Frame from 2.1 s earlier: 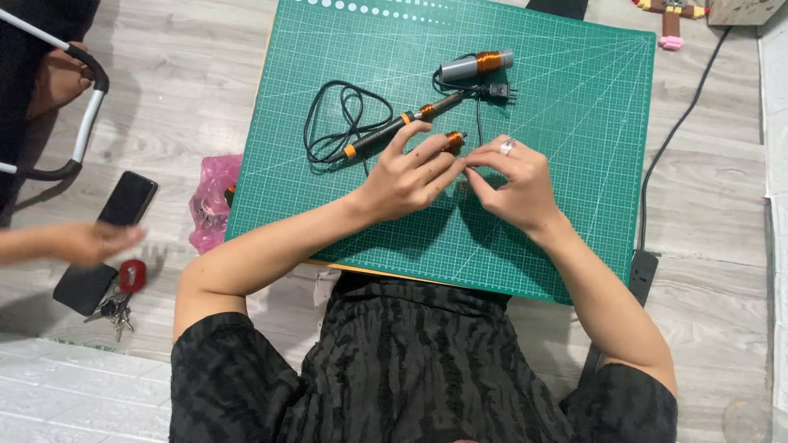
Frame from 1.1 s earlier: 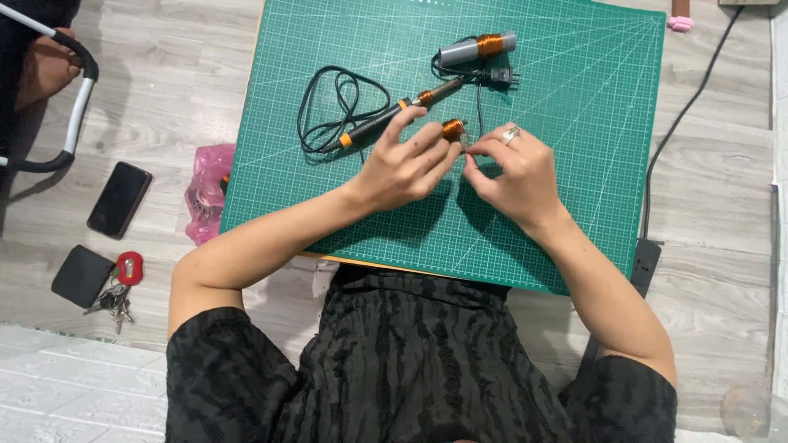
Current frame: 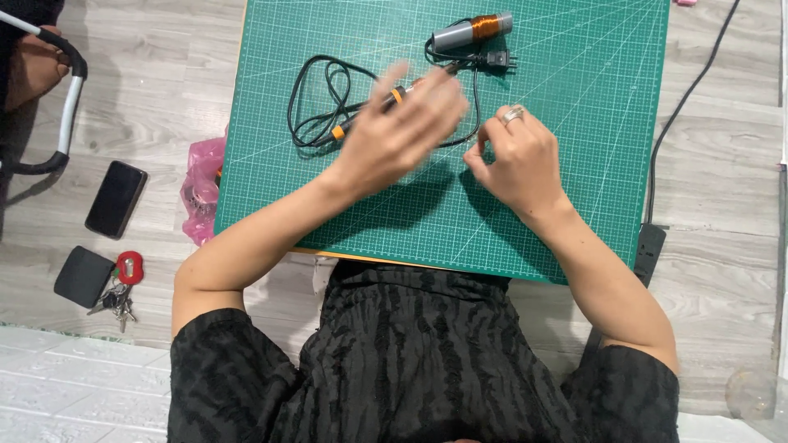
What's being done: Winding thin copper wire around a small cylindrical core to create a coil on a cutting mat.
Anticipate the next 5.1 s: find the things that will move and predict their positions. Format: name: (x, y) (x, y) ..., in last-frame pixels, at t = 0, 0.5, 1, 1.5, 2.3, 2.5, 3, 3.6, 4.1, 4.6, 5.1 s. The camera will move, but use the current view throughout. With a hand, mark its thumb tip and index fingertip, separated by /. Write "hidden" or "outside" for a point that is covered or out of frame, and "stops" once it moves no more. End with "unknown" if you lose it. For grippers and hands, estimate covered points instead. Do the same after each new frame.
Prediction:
thin copper wire: (467, 145) (461, 146) (459, 145) (471, 131) (465, 134) (464, 135) (471, 127) (483, 113) (474, 124) (467, 130) (460, 136)
left hand: (439, 111)/(467, 97) (454, 133)/(454, 137) (456, 141)/(455, 146) (415, 107)/(416, 110) (452, 119)/(480, 117) (450, 125)/(462, 127) (426, 101)/(430, 116) (390, 84)/(394, 93) (348, 59)/(354, 54) (453, 132)/(469, 121) (443, 135)/(439, 135)
right hand: (479, 137)/(487, 144) (466, 143)/(468, 147) (459, 140)/(460, 142) (481, 130)/(477, 123) (477, 132)/(476, 126) (474, 141)/(469, 130) (484, 128)/(480, 121) (490, 117)/(484, 105) (479, 123)/(479, 113) (466, 138)/(463, 128) (461, 141)/(470, 130)

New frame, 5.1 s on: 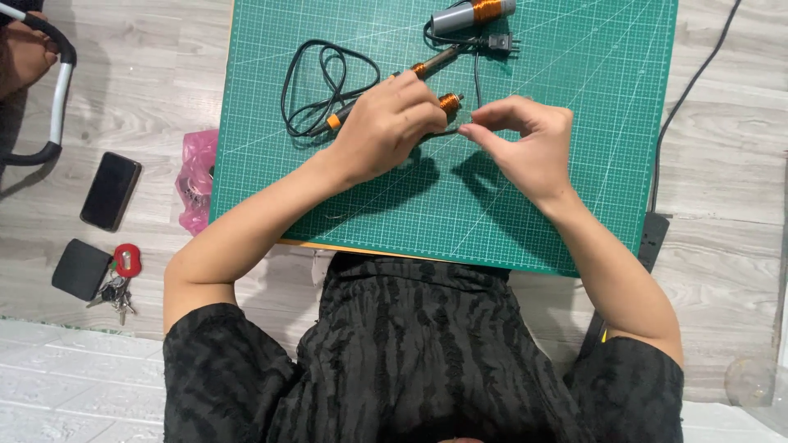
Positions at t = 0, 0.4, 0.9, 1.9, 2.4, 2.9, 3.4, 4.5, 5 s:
dark cylindrical core with copper coil: (446, 105) (446, 105) (446, 105) (446, 105) (446, 105) (446, 105) (446, 105) (440, 107) (429, 97)
thin copper wire: (462, 123) (437, 271) (448, 223) (471, 130) (454, 121) (471, 113) (472, 139) hidden hidden
left hand: (443, 122)/(440, 122) (429, 263)/(428, 262) (428, 149)/(454, 158) (464, 161)/(473, 127) (448, 118)/(453, 119) (447, 135)/(453, 135) (449, 152)/(457, 152) (434, 127)/(449, 90) (434, 116)/(448, 76)
right hand: (463, 128)/(471, 117) (497, 88)/(501, 80) (504, 89)/(513, 63) (466, 142)/(478, 107) (459, 148)/(462, 110) (531, 71)/(523, 47) (591, 49)/(577, 32) (556, 105)/(515, 99) (460, 125)/(470, 88)

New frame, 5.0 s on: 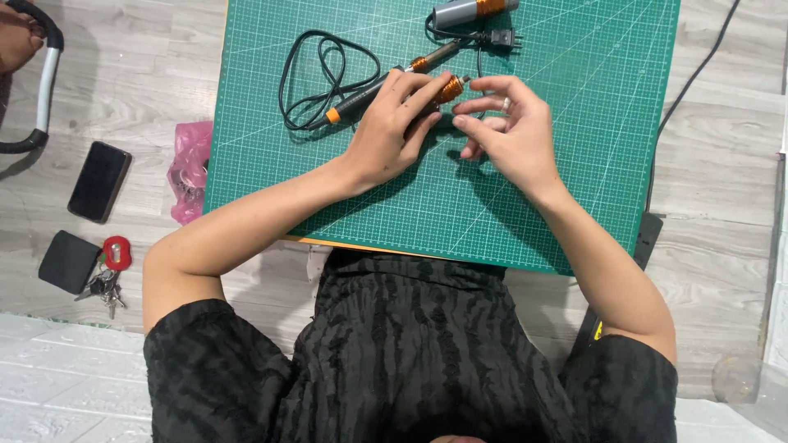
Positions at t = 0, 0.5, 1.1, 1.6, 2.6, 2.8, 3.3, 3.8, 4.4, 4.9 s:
dark cylindrical core with copper coil: (441, 95) (428, 87) (430, 88) (434, 91) (428, 88) (442, 100) (458, 176) (438, 145) (418, 99) (416, 111)
left hand: (436, 113)/(452, 72) (433, 104)/(441, 58) (433, 104)/(446, 63) (437, 106)/(446, 64) (434, 101)/(441, 57) (440, 116)/(454, 76) (453, 180)/(476, 163) (449, 157)/(469, 123) (440, 112)/(447, 76) (441, 117)/(448, 87)
right hand: (462, 123)/(473, 85) (475, 127)/(461, 117) (480, 134)/(464, 129) (479, 138)/(463, 136) (473, 158)/(443, 155) (499, 132)/(470, 128) (495, 101)/(484, 91) (525, 101)/(495, 56) (469, 119)/(454, 106) (468, 134)/(450, 119)

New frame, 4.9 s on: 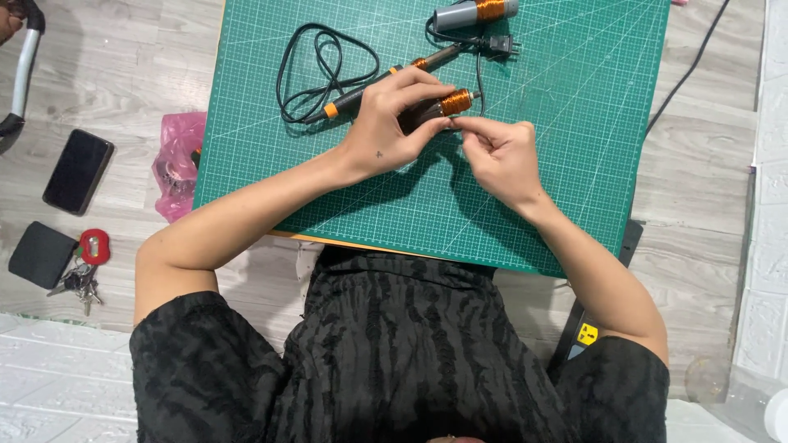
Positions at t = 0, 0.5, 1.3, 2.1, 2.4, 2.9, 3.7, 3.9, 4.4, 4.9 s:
dark cylindrical core with copper coil: (433, 110) (441, 138) (445, 110) (451, 116) (447, 103) (461, 135) (459, 131) (460, 136) (456, 128) (440, 85)
thin copper wire: (453, 123) hidden hidden (545, 97) hidden hidden hidden hidden hidden (454, 114)
left hand: (445, 120)/(454, 91) (442, 141)/(453, 116) (428, 118)/(451, 89) (446, 124)/(452, 90) (435, 115)/(447, 79) (451, 139)/(467, 109) (440, 133)/(462, 112) (441, 138)/(468, 120) (446, 135)/(474, 114) (437, 97)/(448, 59)
right hand: (469, 137)/(452, 122) (476, 112)/(462, 118) (463, 133)/(458, 138) (486, 119)/(472, 103) (462, 134)/(464, 137) (481, 107)/(475, 104) (476, 110)/(470, 113) (483, 102)/(471, 96) (476, 112)/(467, 104) (464, 125)/(459, 127)

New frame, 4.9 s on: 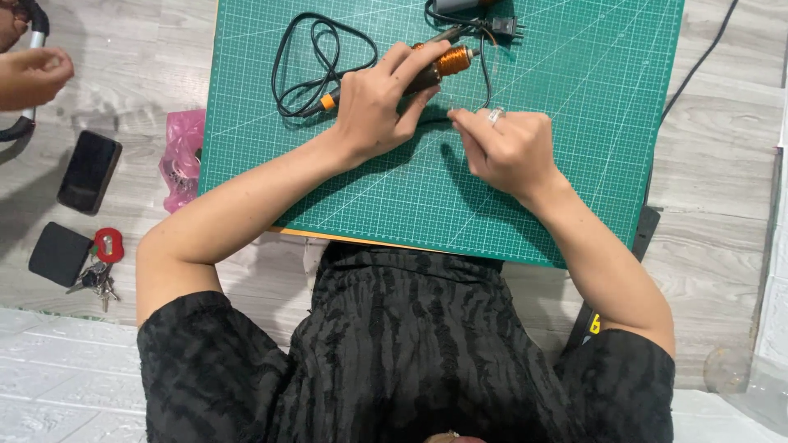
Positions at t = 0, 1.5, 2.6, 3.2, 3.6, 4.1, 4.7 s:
dark cylindrical core with copper coil: (436, 70) (433, 116) (438, 133) (434, 96) (438, 97) (453, 146) (438, 111)
thin copper wire: (451, 101) hidden hidden hidden hidden hidden (440, 122)
left hand: (434, 83)/(442, 42) (446, 116)/(437, 100) (442, 142)/(433, 121) (438, 111)/(452, 70) (435, 113)/(444, 76) (447, 152)/(469, 121) (432, 117)/(437, 89)
right hand: (462, 112)/(457, 115) (566, 35)/(570, 4) (457, 115)/(456, 123) (468, 106)/(467, 103) (466, 117)/(460, 116) (478, 90)/(483, 87) (459, 123)/(449, 128)

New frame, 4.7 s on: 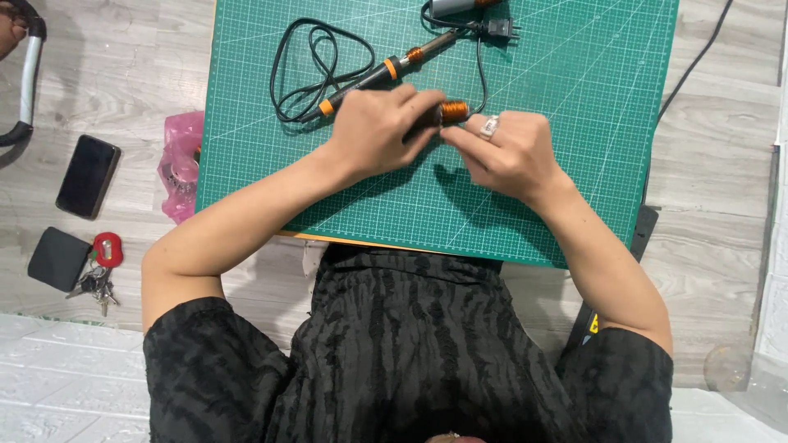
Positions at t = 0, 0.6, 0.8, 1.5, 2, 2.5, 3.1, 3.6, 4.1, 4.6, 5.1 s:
dark cylindrical core with copper coil: (438, 114) (440, 106) (438, 96) (456, 151) (427, 84) (407, 49) hidden hidden (373, 12) (429, 97) (438, 124)
black and orange soldering iron: (368, 81) (368, 81) (368, 81) (368, 81) (368, 81) (368, 81) (368, 81) (368, 81) (379, 99) (375, 94) (375, 94)
left hand: (433, 120)/(437, 93) (445, 118)/(453, 79) (435, 107)/(442, 72) (450, 153)/(469, 123) (442, 98)/(436, 58) (396, 52)/(424, 31) outside/(275, 5) outside (369, 7)/(392, 12) (441, 106)/(438, 76) (444, 131)/(446, 103)
right hand: (460, 126)/(449, 131) (461, 124)/(452, 118) (456, 126)/(450, 126) (478, 99)/(472, 100) (464, 119)/(450, 105) (506, 65)/(491, 61) (580, 46)/(559, 46) (636, 47)/(649, 40) (578, 77)/(577, 59) (455, 115)/(443, 99) (460, 112)/(462, 116)

